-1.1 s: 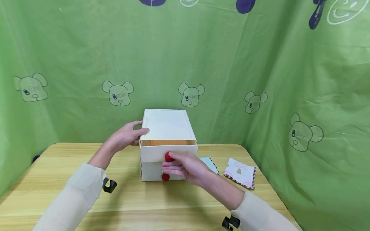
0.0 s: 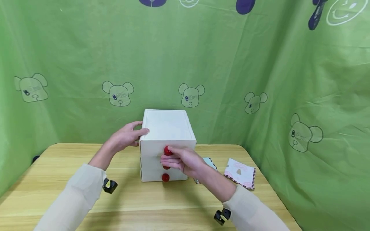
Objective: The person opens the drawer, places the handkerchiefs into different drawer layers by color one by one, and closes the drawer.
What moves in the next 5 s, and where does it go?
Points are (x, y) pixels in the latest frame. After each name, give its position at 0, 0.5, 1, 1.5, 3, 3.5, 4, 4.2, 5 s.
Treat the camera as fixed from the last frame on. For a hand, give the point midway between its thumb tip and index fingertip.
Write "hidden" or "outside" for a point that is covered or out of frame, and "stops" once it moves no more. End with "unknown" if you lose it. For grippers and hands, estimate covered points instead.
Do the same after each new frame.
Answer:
white middle drawer with red knob: (160, 164) (160, 164) (160, 164) (160, 164) (167, 171) (168, 183) (169, 196) (170, 199) (170, 201)
right hand: (176, 149) (176, 149) (176, 160) (177, 167) (175, 174) (176, 186) (177, 199) (177, 203) (178, 205)

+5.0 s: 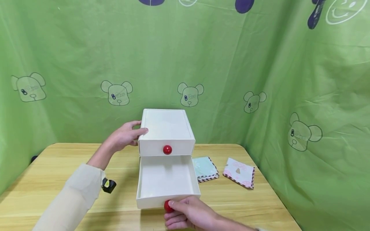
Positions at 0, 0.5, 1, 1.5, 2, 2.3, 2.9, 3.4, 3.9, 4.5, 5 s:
right hand: (177, 205) (187, 204) (210, 157) (242, 130) (261, 143) (265, 154) (264, 166) (259, 169) stops

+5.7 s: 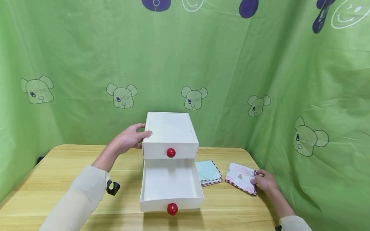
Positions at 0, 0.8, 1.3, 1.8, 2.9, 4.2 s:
pink and white handkerchief: (241, 178) (239, 176) (238, 173) (237, 166) (224, 159) (185, 173)
right hand: (261, 175) (259, 169) (257, 165) (256, 158) (240, 146) (201, 157)

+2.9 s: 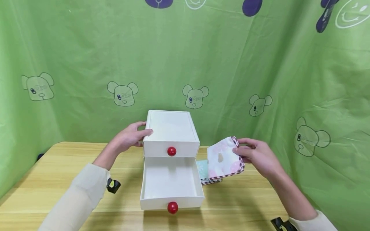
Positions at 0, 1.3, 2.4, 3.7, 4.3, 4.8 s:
pink and white handkerchief: (225, 158) (186, 172) (169, 178) (170, 182) stops
right hand: (241, 146) (202, 157) (188, 164) (194, 159) (186, 173) (184, 204)

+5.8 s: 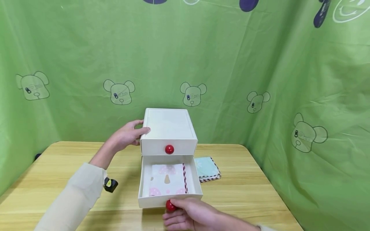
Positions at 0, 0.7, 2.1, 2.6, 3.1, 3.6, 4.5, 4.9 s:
white middle drawer with red knob: (170, 200) (170, 190) (168, 168) (167, 163) stops
pink and white handkerchief: (168, 180) (167, 172) (173, 158) hidden hidden hidden hidden hidden
right hand: (177, 203) (176, 193) (176, 169) (175, 162) (176, 162) (176, 163) (178, 177) (175, 176)

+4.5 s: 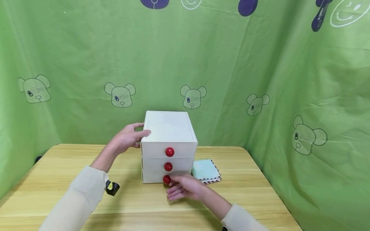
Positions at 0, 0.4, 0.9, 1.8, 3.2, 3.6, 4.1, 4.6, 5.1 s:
white bottom drawer with red knob: (166, 178) (166, 178) (166, 178) (167, 178) (166, 197) (166, 203) (165, 211) (166, 218) (167, 219)
right hand: (178, 179) (176, 178) (174, 177) (174, 179) (175, 200) (174, 206) (175, 214) (174, 222) (174, 224)

